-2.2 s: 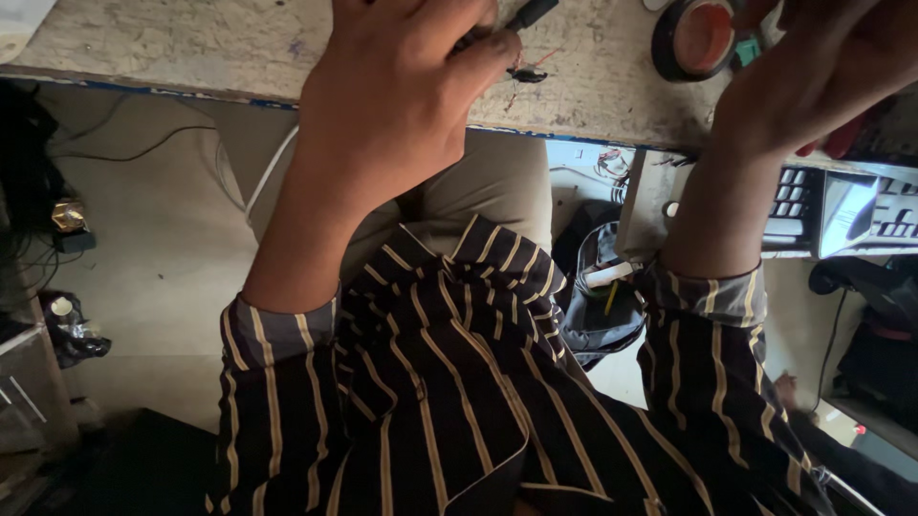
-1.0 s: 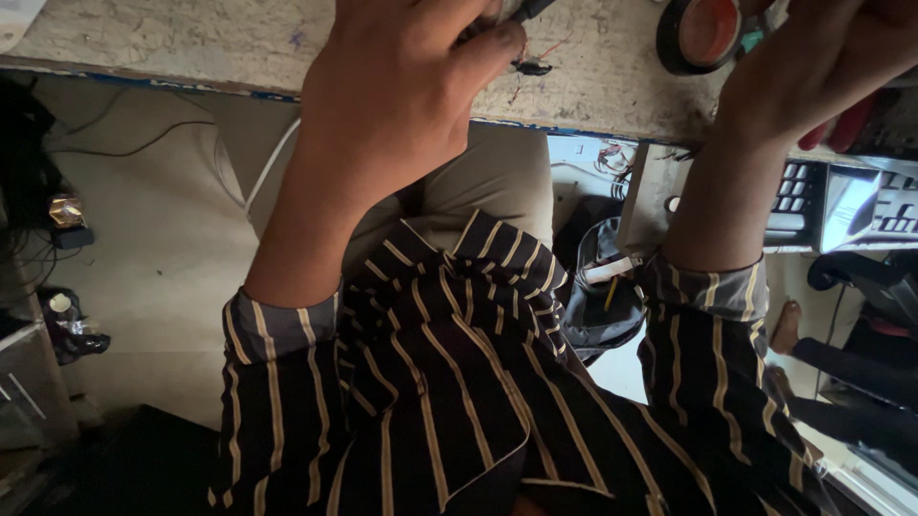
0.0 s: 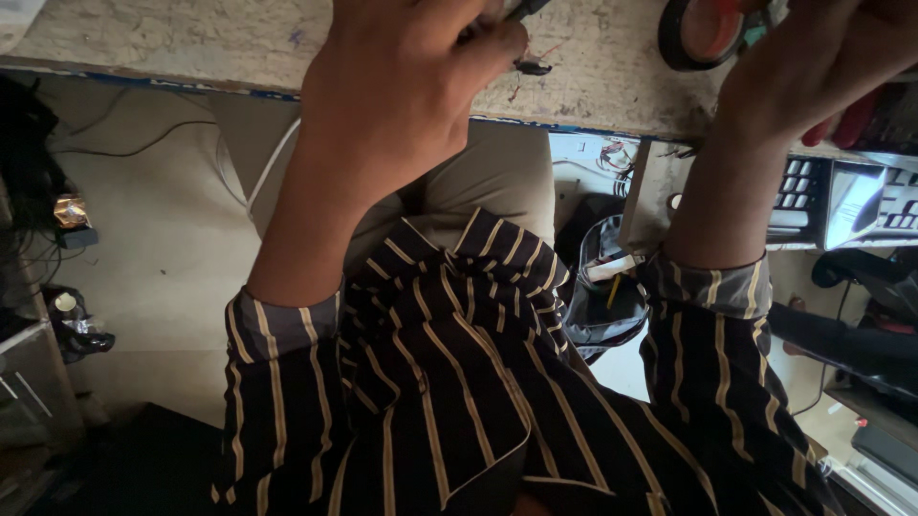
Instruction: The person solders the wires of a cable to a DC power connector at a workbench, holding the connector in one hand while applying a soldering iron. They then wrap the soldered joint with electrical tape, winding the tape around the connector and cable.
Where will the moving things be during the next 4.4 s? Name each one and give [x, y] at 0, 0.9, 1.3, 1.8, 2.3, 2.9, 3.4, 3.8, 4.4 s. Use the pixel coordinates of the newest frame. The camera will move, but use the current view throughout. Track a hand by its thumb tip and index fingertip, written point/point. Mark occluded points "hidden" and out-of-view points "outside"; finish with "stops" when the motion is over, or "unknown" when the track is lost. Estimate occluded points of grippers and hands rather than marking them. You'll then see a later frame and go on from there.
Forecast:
yellow-handled soldering iron: hidden hidden hidden hidden outside [563, 40] [576, 60] [573, 65] [633, 60]
black DC connector with cable: [525, 7] outside outside outside outside [328, 46] [355, 81] [365, 86] [404, 79]
left hand: [467, 55]/[504, 51] outside outside outside outside [308, 55]/[353, 48] [342, 86]/[379, 83] [347, 90]/[394, 87] [391, 81]/[431, 78]
right hand: outside outside outside outside outside [721, 50]/[661, 43] [759, 69]/[679, 46] [776, 81]/[687, 50] [806, 85]/[732, 48]

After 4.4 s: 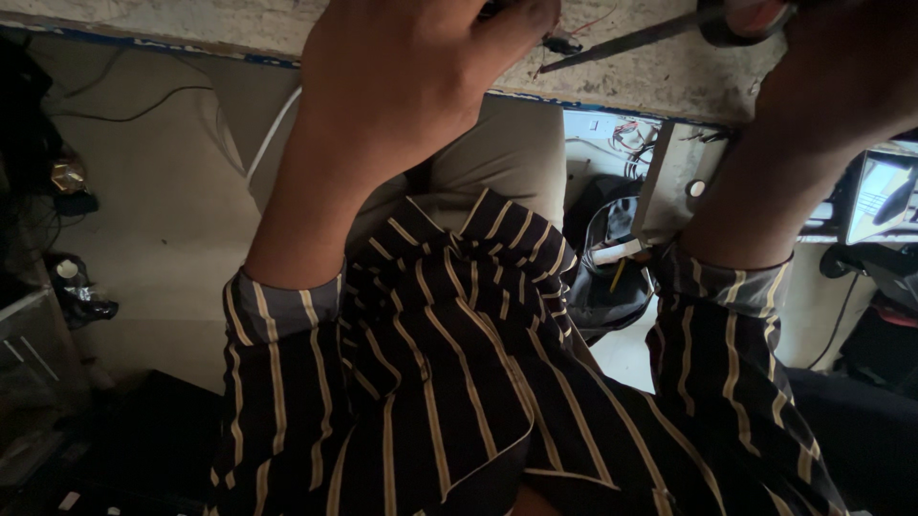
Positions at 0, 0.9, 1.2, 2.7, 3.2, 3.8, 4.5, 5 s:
yellow-handled soldering iron: [717, 13] [752, 6] [751, 4] outside outside outside outside outside
black DC connector with cable: [495, 9] [482, 1] outside outside outside outside outside outside
left hand: [479, 12]/[525, 8] [457, 12]/[514, 9] [467, 12]/[517, 8] outside outside outside outside outside
right hand: outside outside [847, 13]/outside outside outside outside outside outside

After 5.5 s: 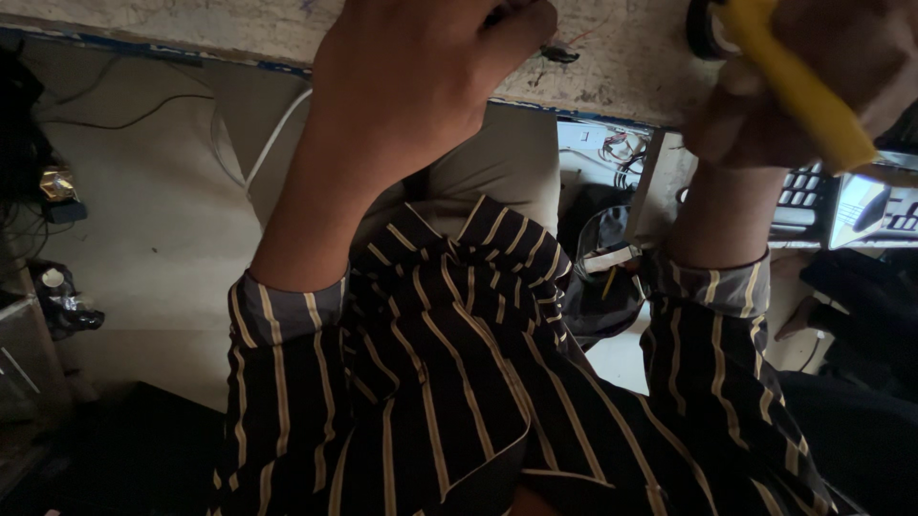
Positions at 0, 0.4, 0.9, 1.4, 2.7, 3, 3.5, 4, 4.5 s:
yellow-handled soldering iron: [760, 40] [802, 34] [832, 36] [812, 43] [828, 58] outside [822, 80] [763, 83] [743, 90]
black DC connector with cable: [501, 13] [547, 0] [560, 3] [550, 5] [581, 16] [592, 17] [556, 54] [522, 88] [490, 121]
left hand: [477, 23]/[522, 28] [521, 14]/[571, 15] [524, 17]/[587, 13] [517, 18]/[577, 14] [546, 35]/[616, 21] [552, 35]/[631, 18] [508, 73]/[559, 70] [497, 109]/[521, 99] [504, 129]/[520, 115]
right hand: [739, 52]/[803, 20] [775, 54]/[856, 6] [769, 74]/[820, 49] [761, 75]/[812, 43] [768, 84]/[840, 38] [872, 57]/[906, 53] [885, 63]/[906, 78] [824, 91]/[861, 85] [806, 94]/[831, 85]

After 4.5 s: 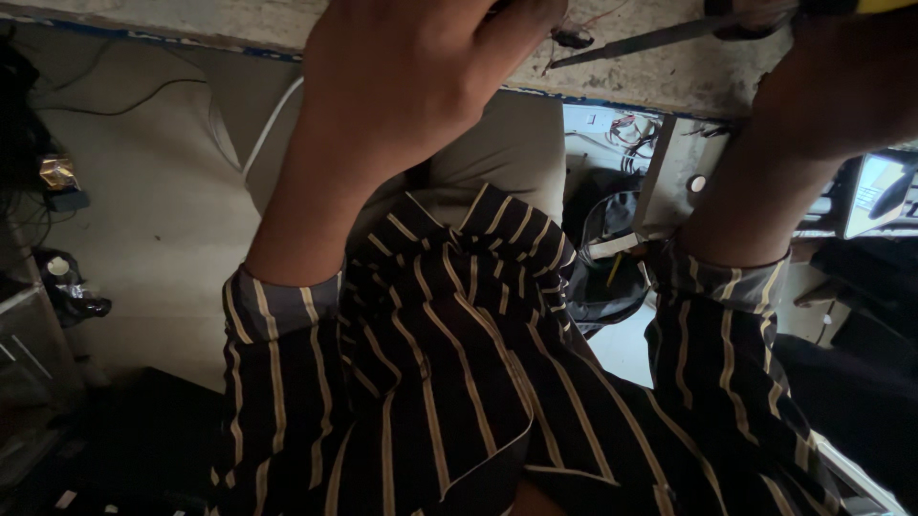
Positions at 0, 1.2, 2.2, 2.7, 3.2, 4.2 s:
yellow-handled soldering iron: [775, 13] [767, 22] [719, 29] [721, 38] [710, 47] [720, 48]
black DC connector with cable: [498, 7] [485, 25] hidden hidden hidden hidden
left hand: [514, 17]/outside [502, 36]/[525, 13] [489, 43]/[525, 16] [485, 54]/[525, 27] [492, 69]/[533, 39] [471, 53]/[526, 32]
right hand: [846, 12]/outside [847, 20]/[869, 8] outside/[811, 26] [887, 74]/[832, 36] [887, 96]/[812, 59] [849, 41]/[858, 19]

